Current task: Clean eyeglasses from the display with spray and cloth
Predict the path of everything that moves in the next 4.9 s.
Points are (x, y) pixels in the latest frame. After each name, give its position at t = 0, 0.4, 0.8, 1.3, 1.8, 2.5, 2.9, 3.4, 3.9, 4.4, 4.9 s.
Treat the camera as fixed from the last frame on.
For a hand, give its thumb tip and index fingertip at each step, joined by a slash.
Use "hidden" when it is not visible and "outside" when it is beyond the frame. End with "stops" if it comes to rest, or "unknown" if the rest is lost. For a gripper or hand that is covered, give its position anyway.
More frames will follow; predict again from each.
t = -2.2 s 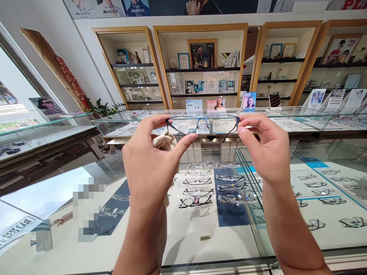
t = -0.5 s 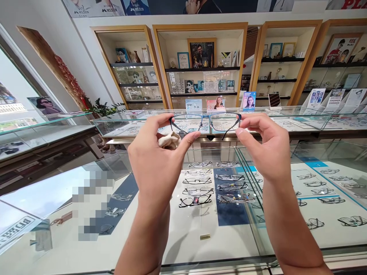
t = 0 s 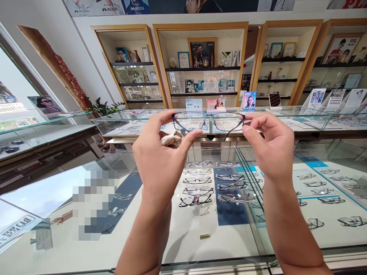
dark blue rectangular eyeglasses: (208, 122) (209, 121) (211, 122) (211, 122) (212, 121) (211, 121) (213, 121) (216, 123) (215, 124) (222, 118) (234, 125)
cream cleaning cloth: (171, 140) (171, 139) (172, 140) (171, 140) (173, 140) (173, 140) (174, 140) (178, 141) (186, 157) (197, 167) (205, 194)
left hand: (200, 129)/(181, 114) (199, 128)/(180, 113) (201, 129)/(182, 115) (202, 129)/(182, 115) (203, 128)/(181, 111) (202, 130)/(182, 110) (203, 130)/(181, 109) (207, 130)/(185, 111) (208, 134)/(179, 114) (205, 122)/(189, 117) (222, 127)/(223, 142)
right hand: (243, 127)/(248, 133) (247, 123)/(248, 130) (249, 127)/(250, 133) (249, 125)/(250, 130) (250, 123)/(251, 129) (252, 121)/(254, 127) (251, 121)/(253, 127) (255, 117)/(262, 130) (256, 116)/(261, 130) (251, 118)/(244, 119) (230, 139)/(228, 139)

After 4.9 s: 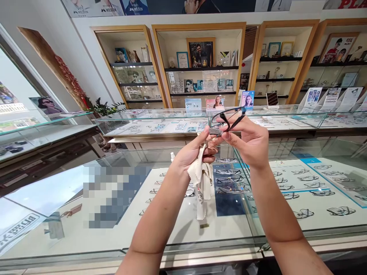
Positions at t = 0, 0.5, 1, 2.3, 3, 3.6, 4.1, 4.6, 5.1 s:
dark blue rectangular eyeglasses: (225, 121) (224, 146) (224, 160) hidden hidden hidden hidden hidden hidden
thin half-rim eyeglasses: hidden hidden hidden hidden hidden hidden hidden (222, 161) (210, 150)
cream cleaning cloth: (202, 178) (184, 177) (190, 165) (203, 174) (202, 172) (202, 172) (202, 172) (201, 172) (199, 185)
left hand: (216, 123)/(217, 136) (197, 151)/(192, 155) (195, 159)/(193, 163) (212, 171)/(213, 171) (215, 168)/(211, 170) (212, 168)/(213, 167) (212, 168)/(213, 168) (212, 167)/(213, 167) (205, 160)/(207, 161)
right hand: (221, 132)/(220, 132) (227, 152)/(226, 153) (229, 163)/(228, 164) (212, 169)/(214, 171) (212, 168)/(213, 171) (213, 167)/(212, 169) (225, 159)/(222, 160) (226, 160)/(224, 163) (218, 162)/(213, 151)

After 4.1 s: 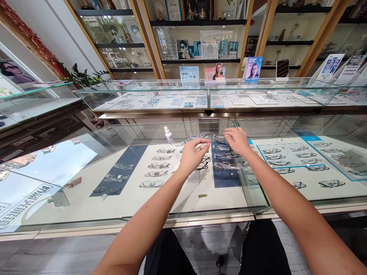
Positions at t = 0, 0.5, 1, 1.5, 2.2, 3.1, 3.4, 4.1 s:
thin half-rim eyeglasses: hidden (221, 139) (209, 125) (204, 133) (213, 135) (217, 129) (217, 129) (236, 128)
cream cleaning cloth: (199, 149) (198, 149) (195, 162) (192, 165) (191, 161) (199, 150) (205, 152) (175, 153)
left hand: (211, 145)/(211, 145) (211, 144)/(211, 144) (203, 136)/(205, 138) (206, 137)/(202, 142) (200, 136)/(194, 143) (211, 147)/(212, 141) (216, 151)/(219, 148) (173, 126)/(171, 129)
right hand: (225, 136)/(221, 138) (225, 138)/(223, 141) (217, 138)/(213, 126) (211, 149)/(204, 138) (223, 140)/(226, 143) (227, 131)/(228, 136) (226, 135)/(226, 139) (240, 130)/(236, 132)

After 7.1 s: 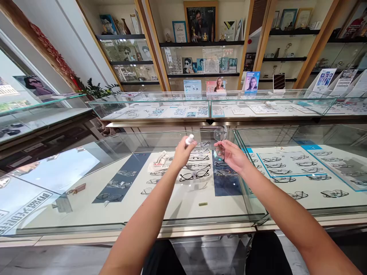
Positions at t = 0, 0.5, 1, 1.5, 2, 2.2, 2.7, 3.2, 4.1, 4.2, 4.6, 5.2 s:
cream cleaning cloth: (159, 163) (159, 163) (157, 163) (157, 163) (150, 158) (151, 146) (213, 156) (213, 169) (221, 172) (219, 171) (217, 170) (221, 172)
small white spray bottle: (189, 141) (175, 143) stops
left hand: (193, 142)/(192, 144) (179, 148)/(177, 145) (170, 157)/(163, 153) (170, 157)/(164, 156) (152, 134)/(151, 138) (157, 128)/(156, 132) (203, 143)/(206, 151) (210, 149)/(207, 157) (216, 148)/(214, 160) (214, 147)/(213, 158) (212, 146)/(209, 158) (222, 156)/(222, 156)
right hand: (221, 142)/(220, 145) (225, 139)/(222, 141) (225, 139)/(224, 142) (225, 140)/(223, 142) (225, 140)/(223, 142) (226, 139)/(224, 142) (223, 143)/(222, 146) (223, 141)/(223, 145) (218, 146)/(217, 149) (218, 147)/(218, 150) (215, 152)/(217, 157) (219, 145)/(220, 148)

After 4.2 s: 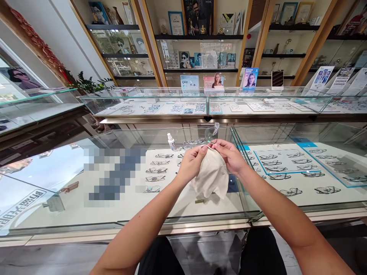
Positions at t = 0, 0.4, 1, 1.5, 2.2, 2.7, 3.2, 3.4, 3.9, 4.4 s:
left hand: (209, 146)/(208, 157) (207, 144)/(204, 157) (217, 155)/(217, 155) (216, 155)/(216, 153) (209, 148)/(207, 155) (212, 150)/(208, 155) (209, 148)/(206, 153) (210, 148)/(205, 154) (209, 149)/(207, 156) (206, 145)/(203, 159)
right hand: (213, 146)/(213, 149) (210, 151)/(212, 156) (214, 143)/(216, 146) (213, 144)/(213, 147) (213, 148)/(214, 151) (212, 153)/(215, 154) (211, 150)/(215, 154) (212, 153)/(215, 154) (215, 145)/(217, 153) (213, 146)/(212, 150)

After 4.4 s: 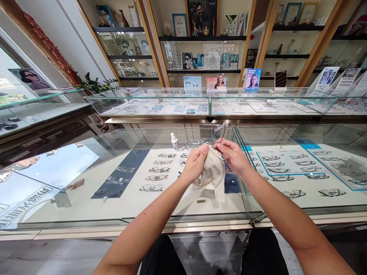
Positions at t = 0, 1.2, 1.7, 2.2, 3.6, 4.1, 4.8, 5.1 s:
thin half-rim eyeglasses: (216, 141) (213, 156) (213, 157) (218, 150) (213, 142) (195, 78) (197, 87) (198, 87)
cream cleaning cloth: (212, 172) (203, 171) (204, 166) (165, 155) (135, 168) hidden hidden hidden
left hand: (209, 144)/(206, 158) (211, 148)/(206, 154) (213, 151)/(206, 153) (139, 124)/(149, 140) (210, 147)/(198, 121) (189, 91)/(147, 49) (194, 98)/(169, 73) (193, 100)/(173, 76)
right hand: (216, 146)/(215, 149) (207, 164)/(208, 167) (209, 161)/(208, 166) (221, 153)/(220, 160) (227, 134)/(230, 137) (248, 85)/(247, 93) (221, 100)/(229, 79) (222, 99)/(230, 80)

